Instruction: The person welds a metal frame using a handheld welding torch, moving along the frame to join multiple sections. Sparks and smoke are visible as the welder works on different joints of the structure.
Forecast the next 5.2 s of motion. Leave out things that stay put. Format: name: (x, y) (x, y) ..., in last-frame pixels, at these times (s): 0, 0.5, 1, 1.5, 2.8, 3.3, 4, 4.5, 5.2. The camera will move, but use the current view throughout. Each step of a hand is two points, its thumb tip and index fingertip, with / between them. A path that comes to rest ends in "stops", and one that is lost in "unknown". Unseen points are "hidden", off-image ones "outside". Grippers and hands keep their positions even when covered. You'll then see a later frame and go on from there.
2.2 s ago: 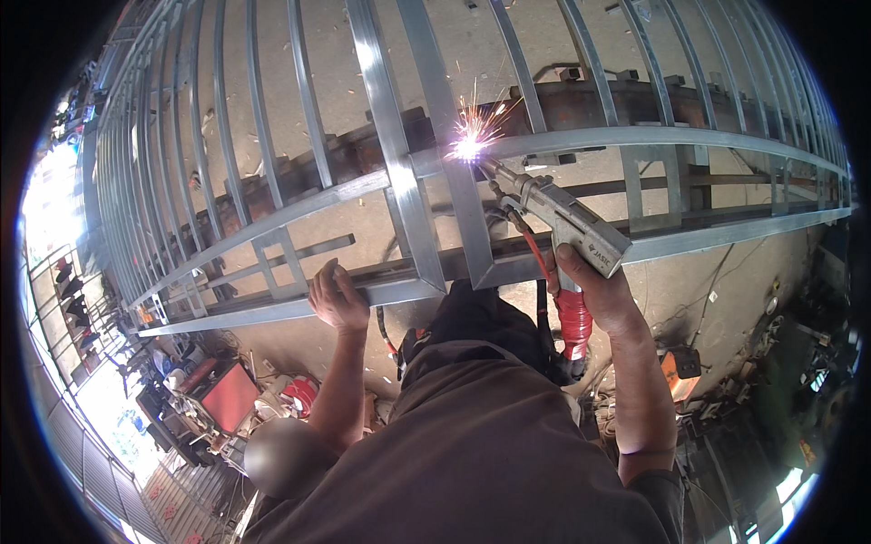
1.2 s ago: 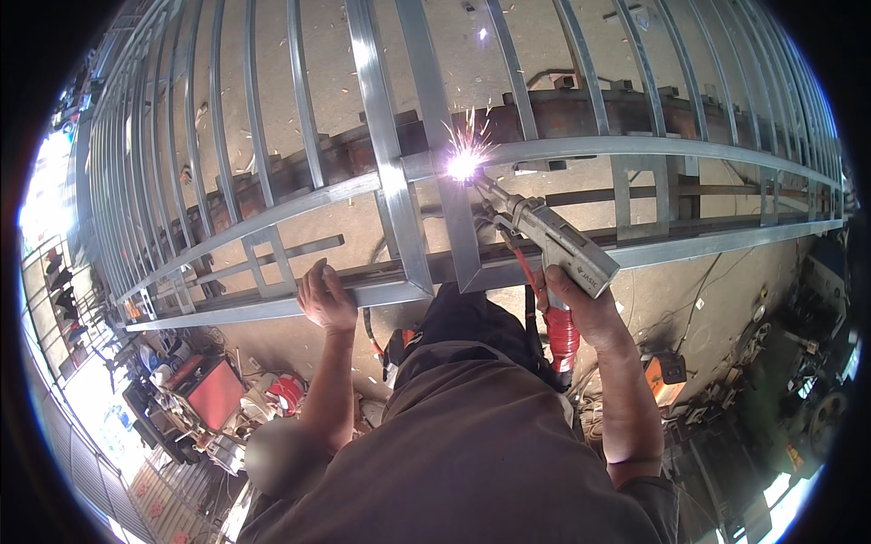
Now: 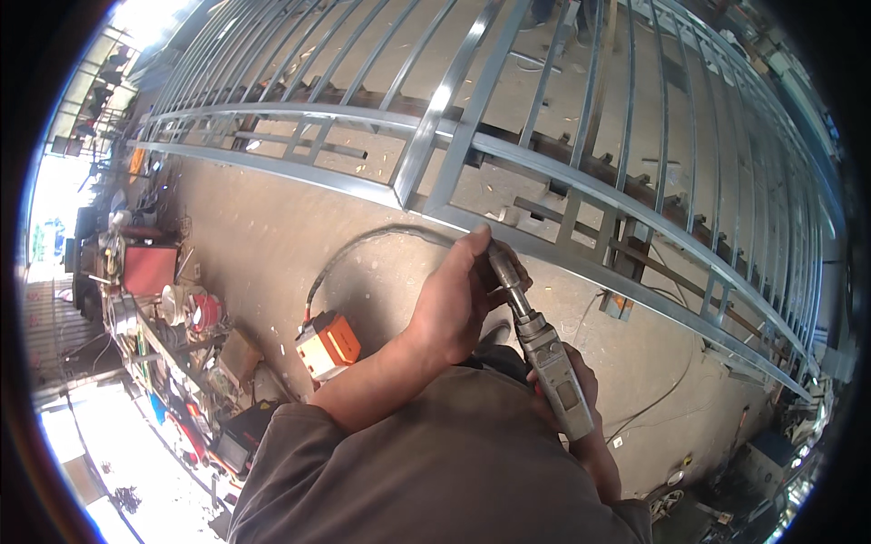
handheld laser welding torch: (544, 356) (610, 346) hidden hidden (592, 115) (579, 79) (562, 122) (516, 157) (507, 163)
black torch cable with red tape: (408, 234) (505, 387) (543, 353) (588, 339) (693, 310) (609, 333) outside (265, 513) (226, 501)
left hand: (467, 225)/(511, 251) (517, 367)/(524, 330) (500, 335)/(510, 316) (528, 330)/(523, 322) (572, 344)/(567, 327) (564, 337)/(562, 322) (329, 423)/(344, 419) (315, 334)/(326, 340) (306, 322)/(320, 327)
right hand: (522, 397)/(542, 344) (580, 402)/(590, 356) unknown

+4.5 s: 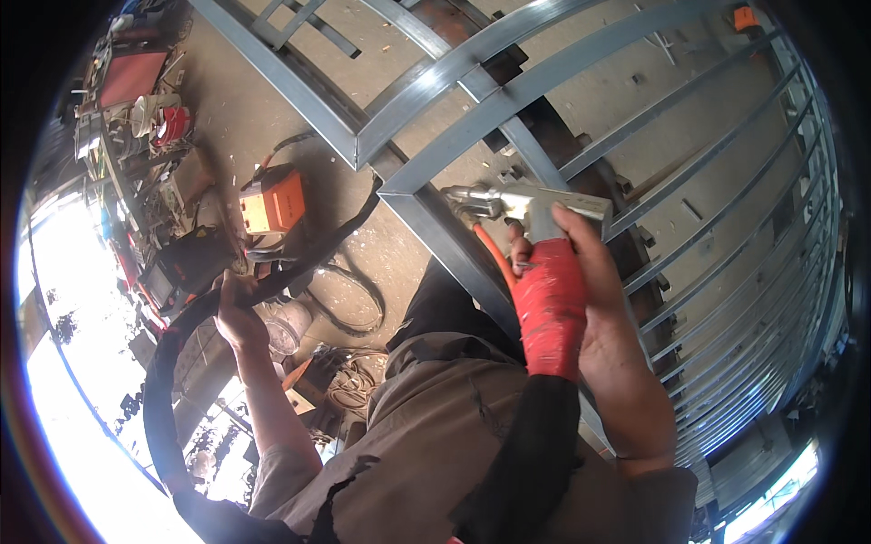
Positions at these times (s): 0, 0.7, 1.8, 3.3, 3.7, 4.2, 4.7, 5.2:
handheld laser welding torch: (539, 214) (522, 212) (520, 211) (525, 221) (527, 224) (697, 226) (798, 248) (680, 206)
black torch cable with red tape: (177, 469) (154, 475) (161, 486) (161, 487) (163, 488) (308, 501) (539, 381) (549, 379)
left hand: (227, 274)/(236, 284) (219, 263)/(232, 273) (223, 258)/(236, 266) (229, 253)/(241, 260) (230, 253)/(242, 261) (296, 267)/(301, 269) (460, 312)/(450, 307) (483, 320)/(473, 316)
right hand: (559, 207)/(520, 211) (541, 202)/(501, 211) (537, 204)/(499, 217) (539, 215)/(502, 225) (543, 219)/(503, 231) (726, 244)/(675, 232) (801, 271)/(769, 261) (696, 218)/(670, 217)

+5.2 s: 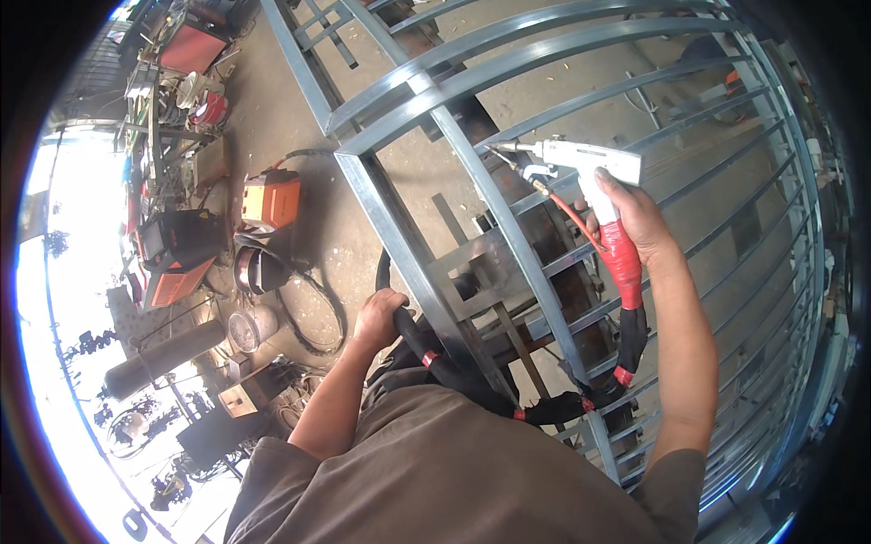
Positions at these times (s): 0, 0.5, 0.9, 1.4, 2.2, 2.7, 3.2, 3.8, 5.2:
handheld laser welding torch: (585, 166) (573, 164) (573, 164) (571, 166) (581, 171) (614, 128) (589, 125) (596, 238) (604, 254)
black torch cable with red tape: (474, 390) (472, 389) (474, 391) (476, 392) (480, 390) (435, 380) (406, 367) (416, 399) (495, 427)
left hand: (413, 312)/(404, 306) (412, 313)/(403, 306) (412, 314)/(405, 306) (414, 314)/(406, 305) (417, 308)/(409, 300) (370, 287)/(363, 278) (387, 268)/(386, 258) (387, 322)/(399, 310) (418, 355)/(436, 329)
right hand: (599, 169)/(581, 185) (581, 168)/(568, 187) (579, 169)/(569, 190) (576, 172)/(567, 192) (592, 180)/(580, 200) (639, 139)/(616, 157) (602, 140)/(591, 166) (593, 256)/(593, 271) (607, 265)/(594, 264)

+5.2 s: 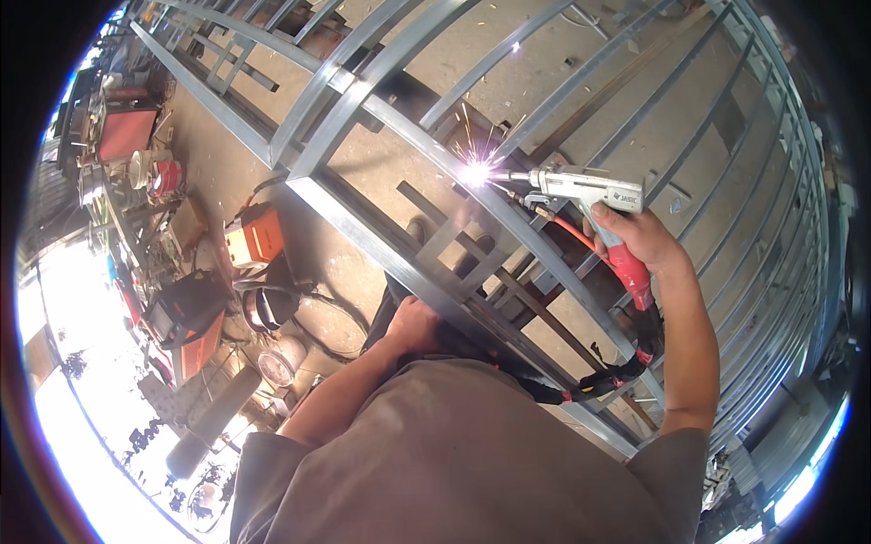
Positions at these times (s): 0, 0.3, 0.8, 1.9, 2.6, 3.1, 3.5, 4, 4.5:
handheld laser welding torch: (588, 192) (590, 194) (601, 204) (630, 251) (632, 255) (657, 280) (662, 296) (656, 290) (657, 286)
black torch cable with red tape: (533, 388) (535, 389) (538, 389) (549, 405) (551, 405) (532, 414) (547, 423) (559, 410) (565, 405)
left hand: (439, 341)/(448, 310) (434, 339)/(445, 313) (440, 339)/(455, 311) (465, 354)/(478, 321) (468, 355)/(482, 323) (452, 361)/(462, 344) (474, 379)/(473, 361) (487, 381)/(491, 368) (489, 383)/(491, 369)
right hand: (594, 204)/(581, 204) (597, 208)/(585, 212) (612, 215)/(598, 216) (635, 267)/(620, 254) (636, 273)/(622, 257) (660, 301)/(651, 293) (666, 312)/(656, 311) (660, 304)/(647, 289) (661, 303)/(647, 289)

